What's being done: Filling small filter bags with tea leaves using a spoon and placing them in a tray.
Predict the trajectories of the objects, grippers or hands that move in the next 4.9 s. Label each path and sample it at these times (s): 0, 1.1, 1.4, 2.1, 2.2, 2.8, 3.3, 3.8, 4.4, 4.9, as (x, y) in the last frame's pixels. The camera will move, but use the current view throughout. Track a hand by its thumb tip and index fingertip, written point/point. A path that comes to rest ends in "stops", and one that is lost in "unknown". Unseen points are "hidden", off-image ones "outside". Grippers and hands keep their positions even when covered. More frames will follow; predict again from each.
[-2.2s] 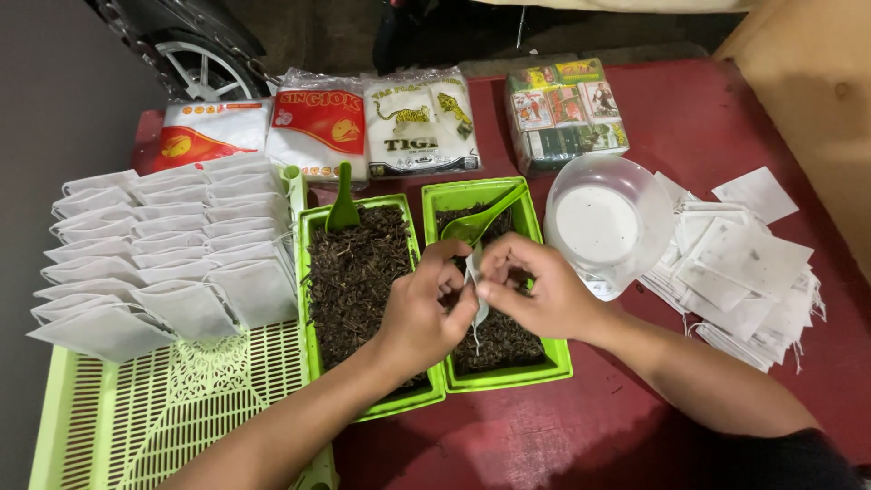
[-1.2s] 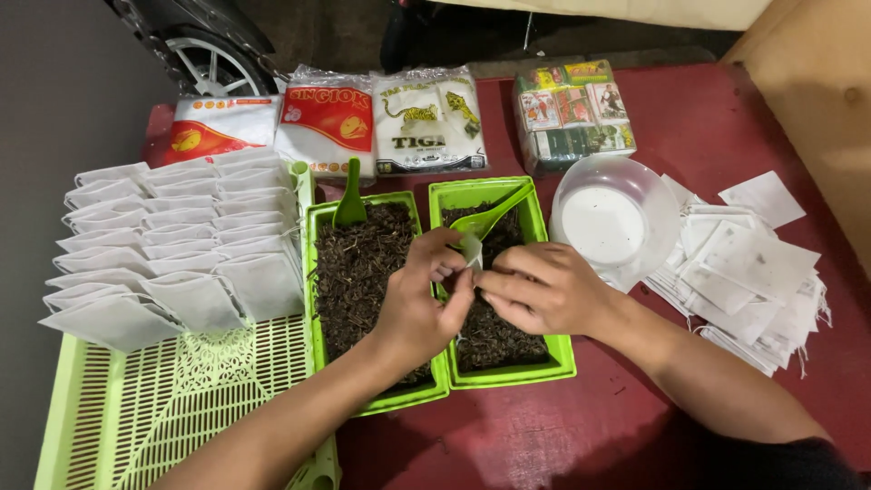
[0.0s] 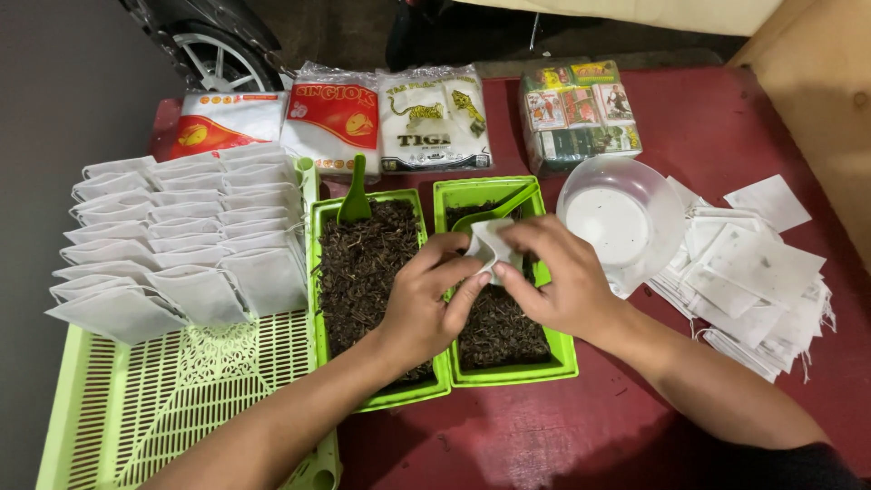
white filter bag: (491, 249) (510, 233) (516, 242) (502, 240) (505, 231) (500, 231) (497, 226) (498, 216) (507, 232) (511, 235)
left hand: (480, 272)/(486, 271) (483, 267)/(479, 249) (484, 270)/(481, 247) (462, 251)/(466, 263) (460, 247)/(466, 258) (455, 252)/(464, 247) (455, 252)/(465, 246) (464, 253)/(469, 251) (469, 256)/(476, 256) (469, 259)/(471, 264)
right hand: (499, 266)/(497, 236) (545, 221)/(547, 223) (550, 228)/(557, 236) (548, 228)/(547, 182) (537, 227)/(541, 195) (546, 228)/(556, 227) (522, 241)/(536, 250) (537, 229)/(541, 228) (549, 224)/(554, 230) (536, 232)/(547, 239)

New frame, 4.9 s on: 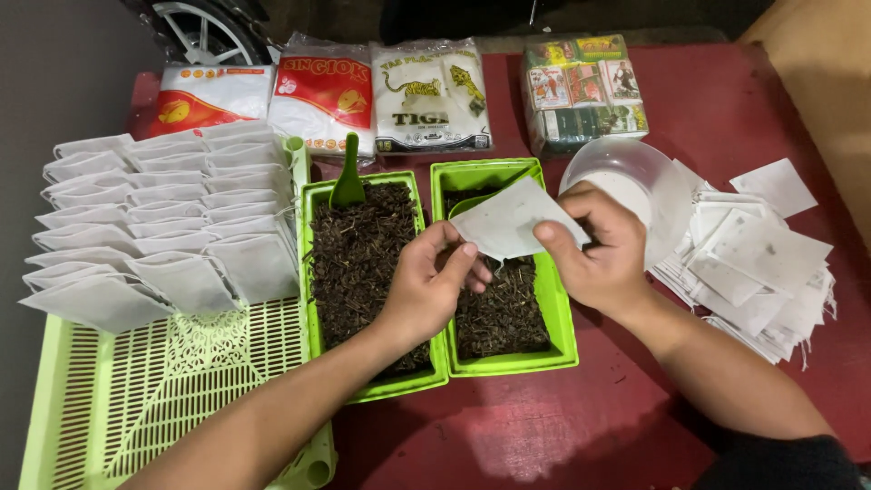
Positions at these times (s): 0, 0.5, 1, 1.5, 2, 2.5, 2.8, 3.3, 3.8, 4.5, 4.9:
white filter bag: (514, 222) (524, 210) (492, 238) (496, 239) (492, 219) (429, 252) (432, 255) (429, 267) (429, 267) (412, 241) (405, 253)
left hand: (469, 247)/(471, 252) (484, 255)/(502, 243) (482, 249)/(506, 239) (464, 259)/(469, 247) (467, 263)/(464, 234) (402, 239)/(414, 245) (419, 256)/(419, 246) (410, 245)/(412, 247) (421, 252)/(405, 263) (443, 279)/(399, 198) (417, 272)/(405, 214)
right hand: (541, 219)/(552, 226) (525, 213)/(564, 161) (500, 254)/(498, 228) (510, 229)/(508, 223) (505, 210)/(504, 202) (443, 246)/(427, 215) (445, 242)/(432, 233) (439, 257)/(430, 223) (442, 252)/(439, 244) (435, 252)/(415, 259) (445, 273)/(421, 265)

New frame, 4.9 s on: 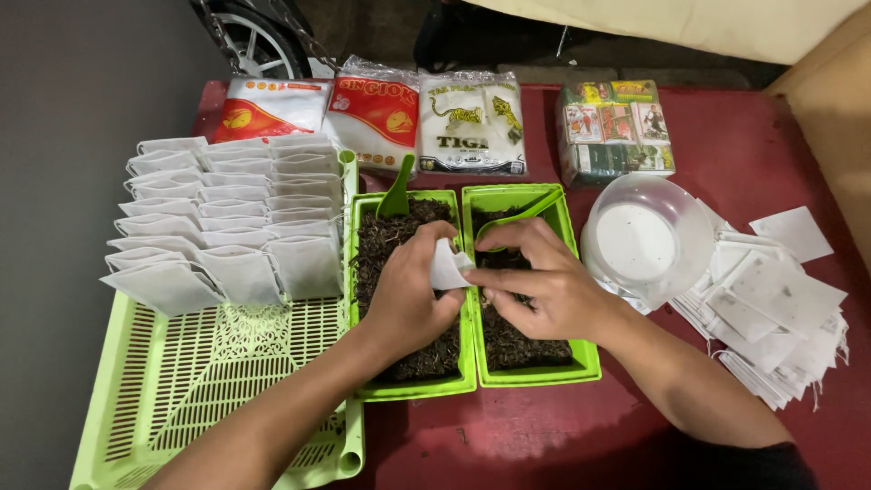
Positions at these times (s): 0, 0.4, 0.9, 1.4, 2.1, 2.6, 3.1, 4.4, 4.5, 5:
white filter bag: (450, 267) (451, 290) (455, 276) (455, 286) (455, 293) (449, 279) (458, 286) stops
light green plastic spoon: (516, 218) (516, 218) (516, 218) (516, 218) (516, 218) (499, 236) (498, 235) (508, 255) (505, 260) (535, 257)
left hand: (457, 285)/(452, 232) (460, 296)/(460, 219) (454, 272)/(460, 236) (458, 291)/(466, 258) (460, 289)/(468, 272) (456, 283)/(456, 258) (459, 290)/(465, 269) (461, 286)/(464, 276) (460, 284)/(464, 275) (457, 286)/(461, 281)
right hand: (488, 288)/(467, 279) (486, 313)/(451, 311) (481, 331)/(446, 267) (483, 304)/(464, 303) (473, 324)/(461, 311) (517, 237)/(509, 229) (517, 231)/(508, 220) (526, 247)/(529, 243) (511, 255)/(512, 249) (536, 246)/(535, 240)

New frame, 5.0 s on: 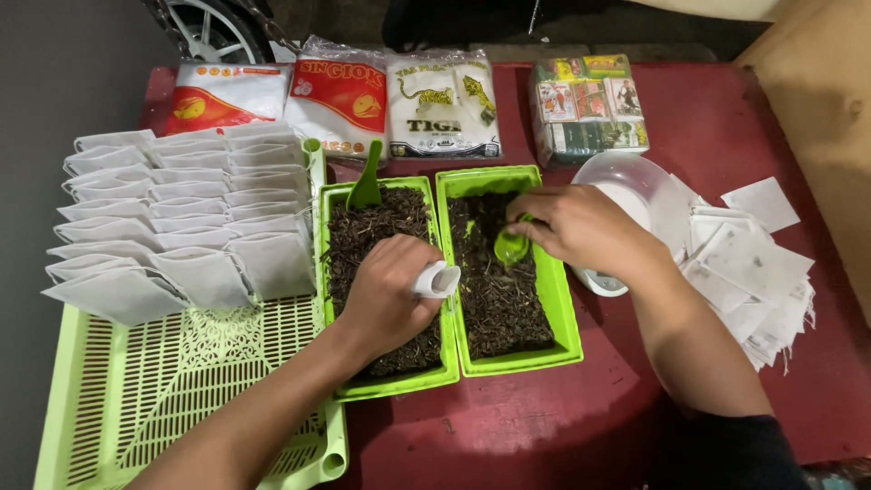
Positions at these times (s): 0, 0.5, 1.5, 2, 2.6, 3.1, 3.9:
light green plastic spoon: (513, 242) (490, 284) (526, 259) (492, 242) (493, 195) (478, 195) (480, 223)
right hand: (514, 231)/(513, 224) (483, 260)/(479, 249) (519, 237)/(521, 217) (499, 216)/(500, 213) (508, 191)/(514, 183) (495, 197)/(499, 187) (490, 211)/(491, 207)

